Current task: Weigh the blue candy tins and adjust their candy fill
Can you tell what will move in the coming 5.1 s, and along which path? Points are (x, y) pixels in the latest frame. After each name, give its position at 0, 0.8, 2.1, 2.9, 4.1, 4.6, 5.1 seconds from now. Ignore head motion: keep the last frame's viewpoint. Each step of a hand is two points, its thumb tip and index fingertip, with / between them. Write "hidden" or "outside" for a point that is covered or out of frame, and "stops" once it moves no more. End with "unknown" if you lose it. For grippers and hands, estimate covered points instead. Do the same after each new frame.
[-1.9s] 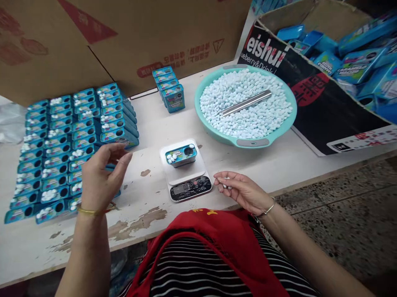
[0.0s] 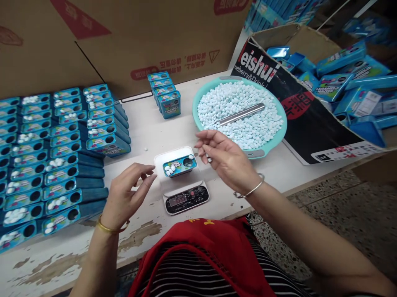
handful of pale blue candies: (208, 158) hidden hidden (213, 188) (184, 195) (210, 193) (220, 193)
left hand: (155, 178)/(156, 171) (142, 178)/(143, 173) (145, 154)/(145, 150) (165, 174)/(169, 163) (179, 177)/(175, 181) (136, 166)/(140, 158) (153, 171)/(155, 165)
right hand: (202, 146)/(197, 137) (215, 150)/(205, 135) (196, 155)/(190, 157) (212, 183)/(211, 188) (179, 180)/(173, 192) (206, 185)/(200, 184) (216, 184)/(211, 182)

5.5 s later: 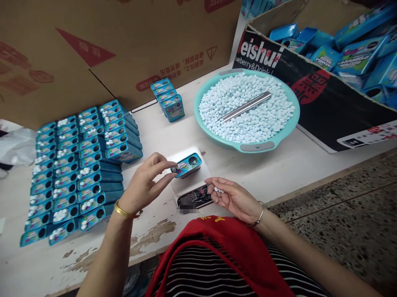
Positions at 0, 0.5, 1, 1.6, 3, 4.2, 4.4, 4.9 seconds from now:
blue candy tin: (187, 166) (187, 166) (188, 165) (173, 119) (172, 112) stops
blue candy tin: (123, 152) (123, 152) (123, 152) (123, 152) (136, 161) (180, 180) stops
handful of pale blue candies: (218, 191) (209, 193) (229, 180) (222, 181) (206, 192) (225, 190) hidden hidden
left hand: (175, 175)/(180, 166) (195, 179)/(195, 173) (182, 180)/(185, 166) (176, 123)/(172, 113) (140, 162)/(138, 163) (164, 208)/(162, 205) (164, 211)/(164, 209) (166, 210)/(165, 206)
right hand: (212, 181)/(207, 182) (206, 175)/(197, 185) (225, 171)/(220, 172) (218, 170)/(210, 174) (203, 191)/(200, 187) (214, 193)/(213, 190) (200, 175)/(201, 175) (185, 158)/(180, 160)

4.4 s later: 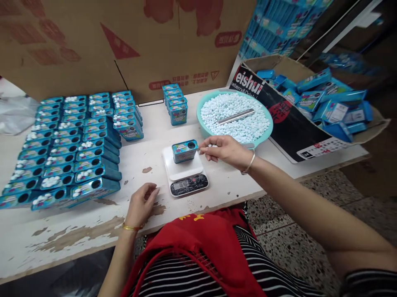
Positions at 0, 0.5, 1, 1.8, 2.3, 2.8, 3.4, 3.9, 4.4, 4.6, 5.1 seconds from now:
blue candy tin: (185, 151) (185, 151) (182, 146) (180, 118) stops
blue candy tin: (128, 130) (128, 130) (128, 130) (125, 125) (184, 149) (187, 151) stops
handful of pale blue candies: hidden hidden hidden hidden (221, 170) (230, 177) (216, 152) (207, 159) (197, 165) (204, 168) (223, 169)
left hand: (159, 190)/(157, 190) (160, 188)/(159, 188) (182, 153)/(177, 135) (139, 127)/(133, 123) (185, 151)/(179, 150) (172, 141)/(164, 138) (158, 163)/(155, 159) (174, 153)/(175, 148) (192, 153)/(193, 155) (191, 149)/(194, 143) (174, 142)/(174, 139)
right hand: (199, 152)/(200, 152) (188, 140)/(183, 142) (206, 139)/(201, 142) (209, 162)/(202, 168) (216, 168)/(213, 169) (223, 175)/(219, 176) (208, 152)/(207, 153) (193, 142)/(190, 144) (197, 150)/(190, 164) (204, 156)/(197, 163) (221, 162)/(217, 163)

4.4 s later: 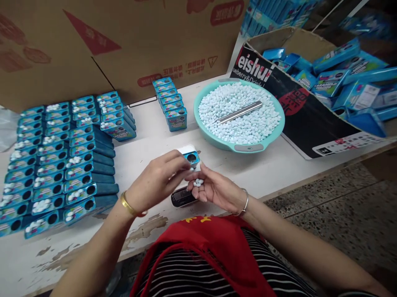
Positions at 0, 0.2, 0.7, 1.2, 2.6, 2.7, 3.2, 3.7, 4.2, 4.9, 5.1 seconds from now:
blue candy tin: (189, 160) (189, 160) (189, 160) (189, 160) (177, 127) (179, 122) (179, 128) stops
blue candy tin: (117, 129) (117, 129) (117, 129) (117, 129) (117, 129) (117, 129) (116, 120) (114, 132) (165, 168) (160, 172) (160, 172)
white digital scale: (185, 190) (185, 190) (185, 190) (185, 190) (185, 190) (185, 190) (185, 190) (170, 183) (167, 187) stops
handful of pale blue candies: (198, 182) (206, 183) (228, 180) (212, 181) (222, 177) (222, 176) (212, 165) (194, 172) (198, 178) (204, 187) hidden
left hand: (190, 171)/(191, 171) (188, 168)/(192, 159) (169, 156)/(168, 151) (183, 163)/(183, 162) (180, 133)/(177, 124) (180, 128)/(177, 119) (129, 124)/(123, 119) (120, 126)/(117, 132) (166, 172)/(162, 170) (124, 203)/(124, 200) (127, 200)/(126, 198)
right hand: (197, 164)/(190, 179) (205, 169)/(198, 177) (226, 172)/(220, 172) (210, 168)/(202, 175) (219, 165)/(212, 168) (218, 164)/(212, 167) (207, 156)/(204, 160) (185, 162)/(186, 170) (192, 169)/(190, 173) (199, 181)/(197, 181) (180, 176)/(180, 176)

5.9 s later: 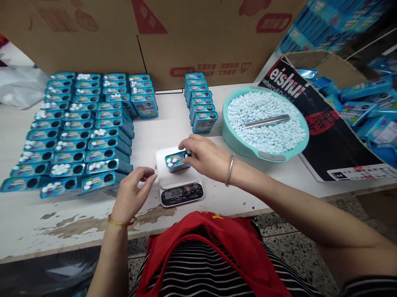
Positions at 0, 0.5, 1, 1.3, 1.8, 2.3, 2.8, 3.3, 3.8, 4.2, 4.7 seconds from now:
blue candy tin: (177, 161) (177, 161) (177, 161) (177, 161) (177, 161) (177, 161) (177, 161) (189, 150) (204, 125) (208, 130) (208, 130)
blue candy tin: (145, 106) (145, 106) (145, 106) (145, 106) (145, 106) (145, 106) (145, 106) (145, 106) (145, 106) (143, 100) (172, 137)
left hand: (156, 176)/(155, 175) (151, 173)/(151, 169) (173, 164)/(176, 163) (174, 162)/(175, 163) (185, 159)/(181, 159) (164, 151)/(164, 149) (159, 157)/(160, 156) (198, 152)/(197, 140) (199, 118)/(197, 109) (147, 101)/(146, 96) (172, 136)/(167, 138)
right hand: (186, 158)/(179, 154) (250, 128)/(254, 121) (263, 140)/(259, 133) (259, 133)/(257, 130) (201, 142)/(197, 138) (256, 141)/(263, 132) (270, 135)/(268, 133) (268, 129)/(265, 128) (263, 128)/(259, 129) (247, 138)/(249, 128) (262, 129)/(260, 124)

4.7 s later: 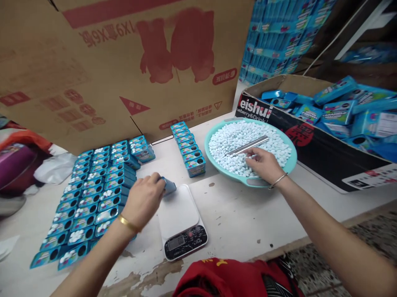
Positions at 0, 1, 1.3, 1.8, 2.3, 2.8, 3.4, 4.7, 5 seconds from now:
blue candy tin: (166, 186) (176, 207) stops
blue candy tin: (143, 153) (143, 153) (143, 153) (143, 153) (143, 153) (143, 153) (143, 153) (145, 154) (173, 194)
left hand: (164, 188)/(161, 189) (146, 243)/(145, 238) (147, 243)/(146, 238) (150, 243)/(149, 238) (152, 242)/(151, 238) (155, 239)/(155, 236) (172, 228)/(160, 205) (149, 156)/(148, 157) (172, 194)/(167, 197)
right hand: (246, 159)/(243, 154) (199, 191)/(201, 188) (181, 199)/(178, 202) (178, 203)/(172, 204) (185, 188)/(178, 184) (248, 169)/(246, 162) (247, 158)/(245, 154) (247, 162)/(246, 156) (229, 185)/(226, 181)

